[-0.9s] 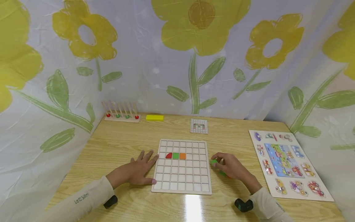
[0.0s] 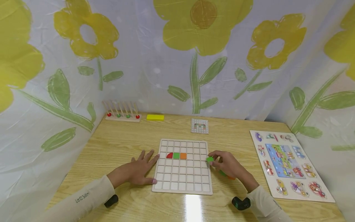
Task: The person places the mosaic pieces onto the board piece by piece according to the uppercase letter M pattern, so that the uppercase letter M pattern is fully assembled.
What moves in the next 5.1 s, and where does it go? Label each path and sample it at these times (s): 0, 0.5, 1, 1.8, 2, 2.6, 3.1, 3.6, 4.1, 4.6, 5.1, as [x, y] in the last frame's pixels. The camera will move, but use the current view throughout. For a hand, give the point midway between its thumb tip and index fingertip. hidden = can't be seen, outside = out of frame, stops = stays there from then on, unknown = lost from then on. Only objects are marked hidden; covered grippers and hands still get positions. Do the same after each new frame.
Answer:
green square mosaic tile: [210, 159] [207, 159] [205, 159] [202, 158] [201, 158] [198, 157] [197, 156] [196, 155] [195, 155] [193, 155] [192, 155]
right hand: [204, 159] [202, 158] [200, 158] [196, 158] [196, 157] [193, 156] [192, 155] [191, 154] [191, 154] [189, 153] [187, 154]

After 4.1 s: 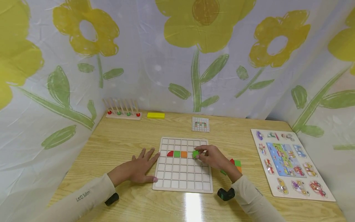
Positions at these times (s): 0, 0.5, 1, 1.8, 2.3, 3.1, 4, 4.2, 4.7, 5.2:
right hand: [191, 152] [190, 152] [188, 153] [186, 153] [187, 155] [186, 155] [191, 153] [196, 152] [208, 153] [217, 153]

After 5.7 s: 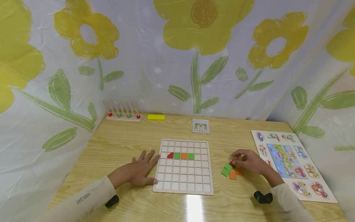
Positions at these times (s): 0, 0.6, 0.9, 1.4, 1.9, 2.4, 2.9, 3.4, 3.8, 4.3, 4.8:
red quarter-circle mosaic tile: [232, 163] [233, 163] [232, 162] [232, 161] [232, 161] [231, 159] [229, 156] [228, 156] [225, 154] [219, 155] [216, 154]
right hand: [226, 159] [226, 161] [225, 160] [225, 159] [225, 160] [223, 159] [221, 156] [219, 156] [216, 154] [212, 155] [209, 154]

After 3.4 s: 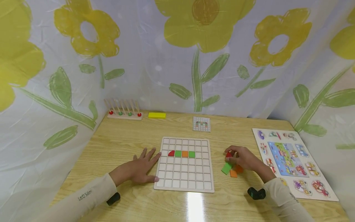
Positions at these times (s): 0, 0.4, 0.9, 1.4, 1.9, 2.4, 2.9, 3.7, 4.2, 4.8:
red quarter-circle mosaic tile: [229, 155] [226, 152] [220, 154] [217, 153] [215, 154] [213, 155] [210, 156] [205, 156] [203, 156] [200, 155]
right hand: [220, 155] [217, 152] [212, 153] [210, 152] [207, 154] [205, 155] [202, 155] [199, 155] [197, 155] [194, 154]

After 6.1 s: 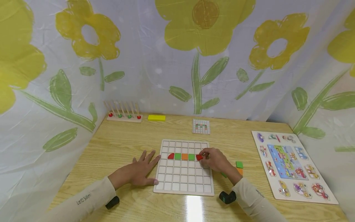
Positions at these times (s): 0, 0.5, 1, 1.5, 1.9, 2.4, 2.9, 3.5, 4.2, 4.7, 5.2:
right hand: [196, 158] [195, 158] [195, 158] [194, 158] [195, 157] [202, 154] [215, 156] [223, 163] stops

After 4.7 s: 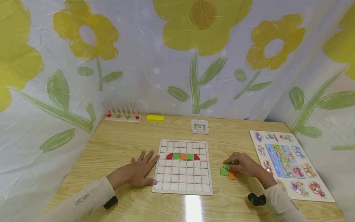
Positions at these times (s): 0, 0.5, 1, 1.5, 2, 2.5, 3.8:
green square mosaic tile: [226, 166] [226, 165] [226, 165] [225, 163] [223, 161] [221, 159] [201, 161]
right hand: [220, 164] [220, 164] [220, 163] [218, 162] [217, 158] [214, 157] [196, 160]

